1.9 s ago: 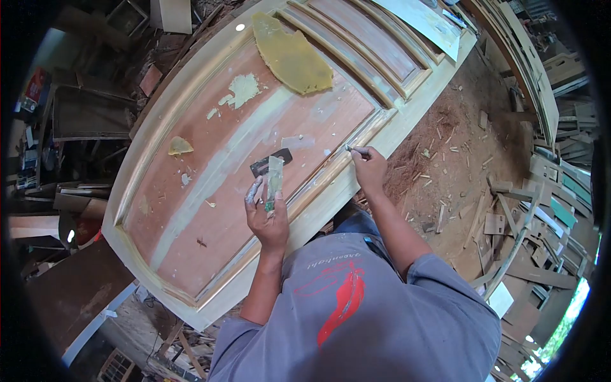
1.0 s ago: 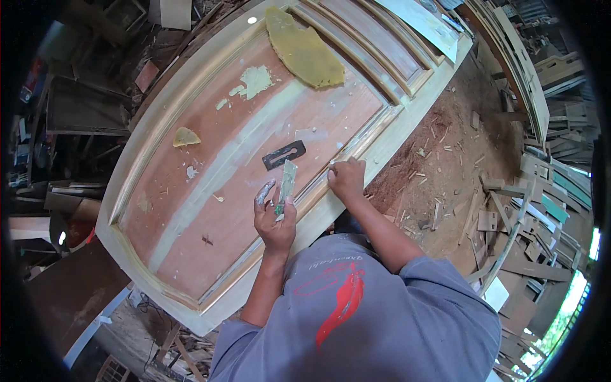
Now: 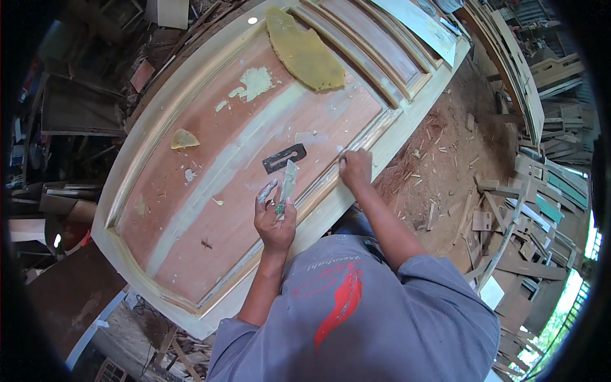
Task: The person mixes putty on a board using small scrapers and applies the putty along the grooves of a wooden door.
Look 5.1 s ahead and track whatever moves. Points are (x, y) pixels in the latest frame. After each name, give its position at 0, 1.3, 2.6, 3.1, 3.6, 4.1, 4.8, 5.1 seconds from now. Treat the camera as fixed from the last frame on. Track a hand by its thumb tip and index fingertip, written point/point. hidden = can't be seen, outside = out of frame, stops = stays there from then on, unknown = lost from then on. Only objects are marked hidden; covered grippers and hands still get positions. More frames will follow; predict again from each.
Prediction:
wide scraper with green grip: (287, 186) (287, 185) (291, 190) (294, 190) (305, 190) (305, 184) (289, 193) (288, 194)
small narrow scraper: (342, 159) (370, 132) (334, 171) (350, 158) (394, 108) (376, 126) (383, 124) (382, 119)
left hand: (287, 200)/(282, 183) (287, 198)/(283, 181) (290, 203)/(286, 186) (293, 205)/(289, 189) (305, 201)/(302, 196) (308, 198)/(295, 182) (288, 207)/(281, 192) (289, 206)/(280, 192)
right hand: (342, 161)/(343, 160) (372, 132)/(372, 132) (334, 173)/(335, 175) (350, 157)/(349, 156) (395, 108)/(394, 105) (376, 125)/(376, 125) (383, 123)/(383, 122) (382, 119)/(384, 119)

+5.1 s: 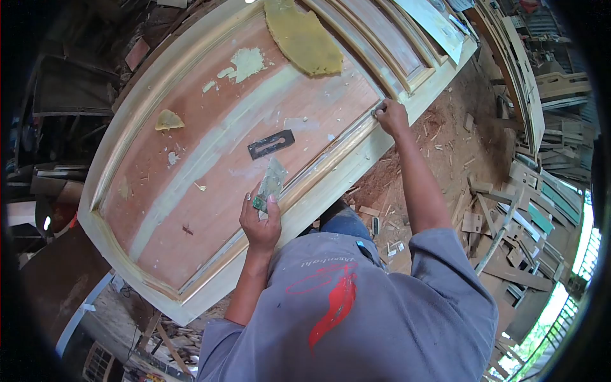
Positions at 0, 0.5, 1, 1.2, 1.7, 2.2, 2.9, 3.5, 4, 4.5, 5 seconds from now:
wide scraper with green grip: (270, 184) (279, 167) (270, 172) (276, 173) (283, 170) (286, 171) (417, 141) (484, 115) (473, 112) (438, 118) (464, 121)
small narrow scraper: (378, 110) (343, 141) (392, 105) (395, 97) (379, 108) (337, 154) (442, 134) (503, 125) (482, 115) (468, 124) (479, 132)
left hand: (270, 197)/(262, 181) (278, 182)/(272, 166) (270, 186)/(263, 172) (276, 187)/(268, 172) (284, 184)/(276, 169) (285, 185)/(278, 169) (410, 142)/(408, 134) (487, 109)/(476, 106) (477, 110)/(463, 99) (440, 128)/(434, 117) (462, 131)/(460, 124)
right hand: (379, 110)/(380, 110) (342, 142)/(344, 142) (392, 107)/(391, 103) (396, 97)/(397, 95) (380, 108)/(381, 107) (338, 154)/(339, 151) (441, 141)/(447, 136) (503, 133)/(507, 127) (485, 115)/(482, 111) (473, 128)/(470, 123) (483, 136)/(481, 134)

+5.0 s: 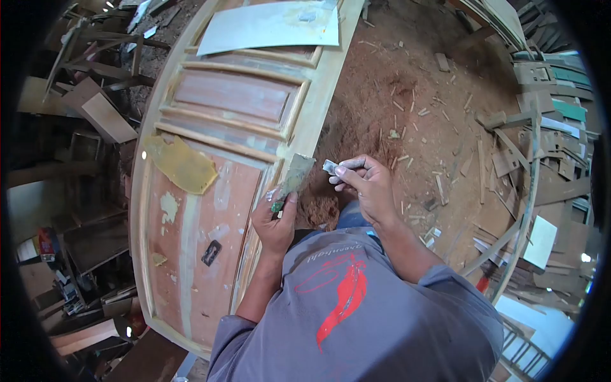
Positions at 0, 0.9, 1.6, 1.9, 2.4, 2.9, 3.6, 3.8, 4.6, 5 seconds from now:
wide scraper with green grip: (294, 179) (256, 189) (190, 292) (190, 292) (188, 289) (195, 264) (315, 65) (309, 45) (298, 33) (298, 33)
small narrow scraper: (332, 168) (304, 149) (249, 230) (246, 234) (239, 246) (275, 210) (363, 45) (351, 30) (328, 22) (328, 22)
left hand: (293, 196)/(289, 187) (263, 201)/(253, 192) (201, 293)/(196, 288) (201, 293)/(197, 288) (200, 291)/(195, 285) (204, 266)/(193, 258) (306, 78)/(302, 78) (302, 56)/(300, 56) (296, 40)/(293, 50) (298, 41)/(295, 52)
right hand: (340, 169)/(341, 166) (310, 148)/(309, 144) (248, 234)/(248, 232) (245, 235)/(243, 234) (239, 250)/(238, 250) (271, 214)/(273, 209) (364, 43)/(365, 41) (350, 28)/(350, 27) outside outside/(321, 1)

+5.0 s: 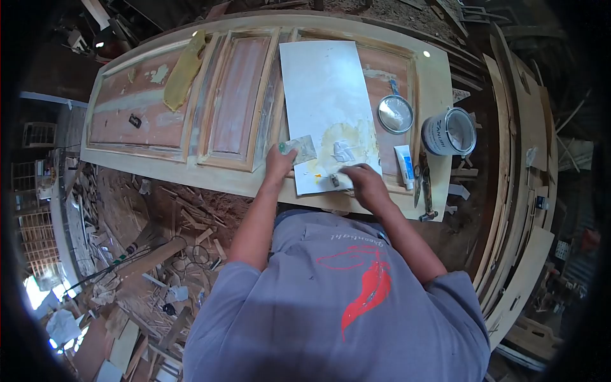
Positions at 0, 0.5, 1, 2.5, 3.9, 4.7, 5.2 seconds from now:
medium metal putty scraper: (344, 179) (317, 179) (342, 164) (344, 164) (339, 153) (341, 155) (343, 160)
left hand: (296, 150)/(286, 150) (295, 149)/(284, 149) (296, 150)/(284, 148) (296, 155)/(313, 161) (291, 154)/(291, 126) (299, 148)/(297, 124) (300, 147)/(299, 124)
right hand: (355, 180)/(344, 170) (320, 189)/(314, 184) (347, 171)/(346, 163) (351, 170)/(344, 164) (347, 169)/(340, 158) (345, 174)/(339, 163) (347, 176)/(340, 165)

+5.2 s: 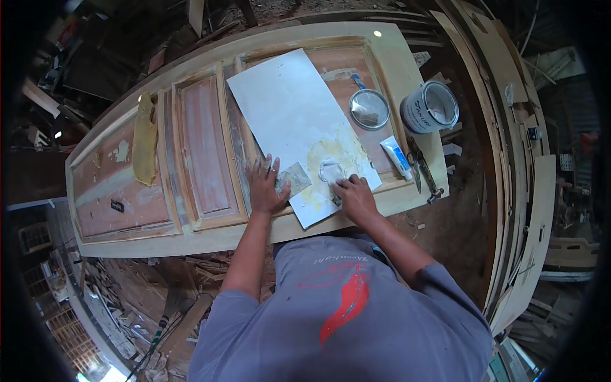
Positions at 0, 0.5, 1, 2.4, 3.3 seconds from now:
medium metal putty scraper: (335, 180) (335, 168) (331, 174) (338, 185) (343, 193)
right hand: (345, 195)/(334, 186) (349, 168)/(340, 160) (340, 184)/(328, 178) (344, 198)/(333, 188) (355, 196)/(342, 192)

